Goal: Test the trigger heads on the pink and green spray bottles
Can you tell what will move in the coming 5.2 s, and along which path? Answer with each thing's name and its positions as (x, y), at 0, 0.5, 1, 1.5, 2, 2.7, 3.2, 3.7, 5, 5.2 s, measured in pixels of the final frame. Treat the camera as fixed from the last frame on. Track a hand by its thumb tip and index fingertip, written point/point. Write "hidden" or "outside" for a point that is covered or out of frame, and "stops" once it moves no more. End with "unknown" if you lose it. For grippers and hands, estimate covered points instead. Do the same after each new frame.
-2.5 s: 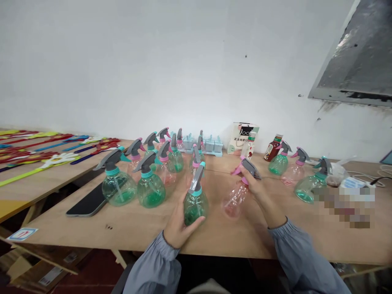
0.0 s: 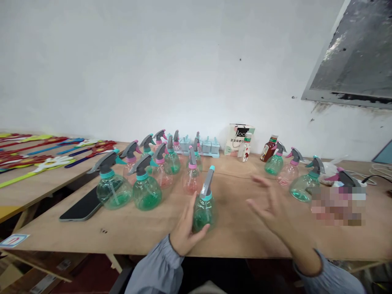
green spray bottle: (204, 207) (220, 202) (226, 206) (225, 207) (228, 198) (256, 175) (258, 167) (258, 161) (254, 161) (254, 161)
pink spray bottle: (192, 176) (192, 176) (193, 176) (192, 179) (193, 179) (193, 180) (193, 179) (193, 181) (218, 200) (217, 203)
green spray bottle: (197, 155) (197, 155) (197, 155) (197, 155) (197, 155) (197, 155) (197, 155) (197, 155) (194, 163) (194, 168)
left hand: (206, 222)/(196, 193) (194, 186)/(184, 166) (197, 182)/(190, 167) (198, 185)/(192, 168) (198, 186)/(193, 168) (197, 186)/(192, 169) (198, 186)/(192, 169) (198, 188)/(193, 169) (205, 166)/(194, 155) unknown
right hand: (248, 199)/(254, 178) (214, 180)/(215, 172) (227, 173)/(223, 174) (230, 174)/(226, 175) (234, 171)/(231, 172) (257, 160)/(258, 159) (249, 171)/(265, 166) (253, 160)/(264, 162) (221, 170)/(219, 177) (222, 170)/(221, 177)

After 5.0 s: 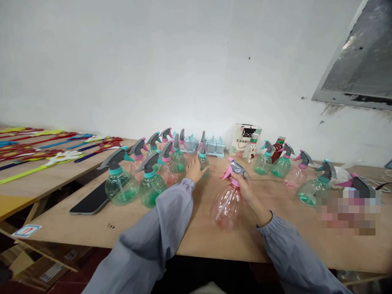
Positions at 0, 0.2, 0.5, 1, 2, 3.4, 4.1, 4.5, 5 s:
pink spray bottle: (227, 202) (227, 205) (228, 204) (229, 201) (275, 186) (276, 172) stops
green spray bottle: (202, 163) (202, 168) (202, 180) (201, 180) (202, 181) (212, 189) (225, 199) stops
pink spray bottle: (203, 144) (203, 144) (203, 144) (203, 144) (203, 144) (203, 144) (204, 149) (204, 155) (199, 180)
right hand: (229, 171)/(226, 177) (231, 172)/(228, 178) (230, 173)/(228, 177) (234, 171)/(231, 174) (274, 175)/(280, 172) (238, 178)/(244, 167) (224, 182)/(223, 168) (228, 176)/(223, 168) (235, 166)/(226, 170)

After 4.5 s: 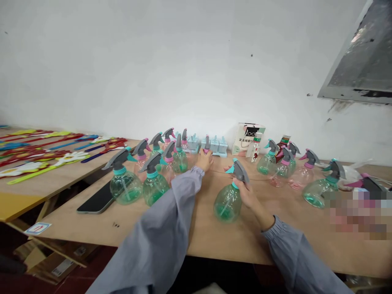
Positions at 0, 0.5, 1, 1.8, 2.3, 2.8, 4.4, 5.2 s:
green spray bottle: (228, 199) (227, 200) (228, 200) (236, 199) (299, 190) stops
pink spray bottle: (206, 155) (202, 179) (202, 180) (202, 181) (203, 180) (202, 181) (227, 195) (229, 195)
green spray bottle: (155, 186) (155, 186) (155, 186) (155, 186) (155, 186) (155, 186) (155, 186) (189, 183)
left hand: (213, 160)/(212, 154) (211, 184)/(211, 174) (211, 184)/(212, 174) (211, 185)/(212, 174) (211, 185)/(211, 175) (210, 185)/(211, 175) (158, 174)/(139, 161) (194, 181)/(187, 168)
right hand: (231, 176)/(225, 168) (238, 166)/(228, 170) (237, 166)/(232, 170) (244, 167)/(239, 171) (303, 168)/(312, 168) (303, 165)/(315, 168) (226, 174)/(224, 166) (233, 167)/(231, 169)

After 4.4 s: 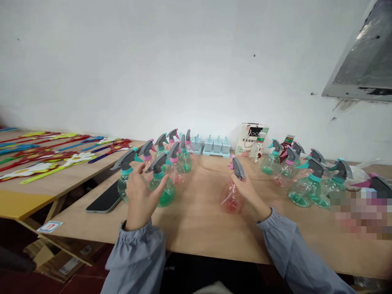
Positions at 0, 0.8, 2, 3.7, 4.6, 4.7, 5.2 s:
pink spray bottle: (233, 194) (234, 195) (259, 204) (337, 214) stops
green spray bottle: (162, 187) (194, 183) (196, 183) (204, 186) (232, 195) stops
pink spray bottle: (175, 170) (175, 170) (175, 170) (175, 170) (187, 177) (188, 178) (195, 184)
left hand: (164, 174)/(145, 161) (199, 181)/(191, 168) (203, 179)/(198, 172) (207, 186)/(207, 172) unknown
right hand: (230, 173)/(228, 166) (238, 167)/(235, 169) (262, 175)/(262, 173) (300, 190)/(302, 183) (238, 167)/(232, 165) (240, 165)/(234, 166) (241, 163)/(237, 171)

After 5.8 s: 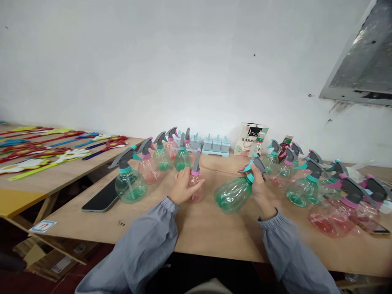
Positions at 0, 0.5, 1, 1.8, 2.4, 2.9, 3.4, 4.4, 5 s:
green spray bottle: (235, 192) (245, 192) (250, 181) (254, 161) (250, 158) stops
pink spray bottle: (195, 184) (195, 184) (196, 184) (197, 185) (204, 185) (226, 193) (228, 194) (231, 207) (232, 201)
green spray bottle: (183, 158) (183, 158) (183, 158) (183, 158) (183, 158) (183, 158) (187, 163) (196, 179) (196, 179)
left hand: (201, 179)/(195, 176) (201, 179)/(195, 176) (203, 181)/(197, 177) (203, 181)/(197, 177) (210, 191)/(206, 173) (204, 175)/(198, 160) (194, 165)/(185, 156) (204, 184)/(198, 170) (204, 183)/(198, 170)
right hand: (250, 162)/(245, 167) (249, 161)/(247, 165) (246, 170)/(253, 165) (245, 163)/(260, 162) (230, 177)/(234, 168) (224, 174)/(222, 171) (223, 178)/(221, 166) (235, 166)/(227, 177) (242, 167)/(237, 174)

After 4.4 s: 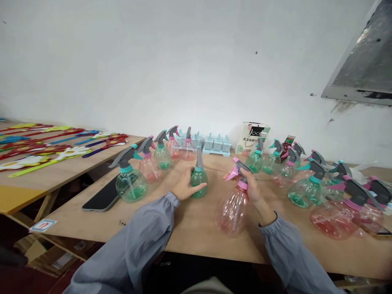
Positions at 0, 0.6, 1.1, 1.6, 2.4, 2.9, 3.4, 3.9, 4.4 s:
pink spray bottle: (234, 207) (235, 202) (246, 192) (267, 174) (267, 170) stops
green spray bottle: (198, 179) (198, 179) (199, 179) (199, 179) (201, 180) (221, 198) (226, 196) (231, 195) (233, 199)
pink spray bottle: (189, 149) (189, 149) (189, 149) (189, 149) (189, 149) (189, 149) (191, 161) (194, 175) (196, 174)
left hand: (206, 183)/(200, 169) (206, 183)/(200, 169) (206, 184)/(200, 169) (206, 184)/(200, 170) (209, 186)/(202, 171) (216, 180)/(213, 170) unknown
right hand: (238, 166)/(230, 177) (245, 167)/(240, 174) (252, 163)/(250, 160) (271, 154)/(270, 156) (254, 168)/(260, 159) (218, 181)/(220, 168) (223, 181)/(221, 167) (234, 167)/(230, 162) (231, 164)/(229, 168)

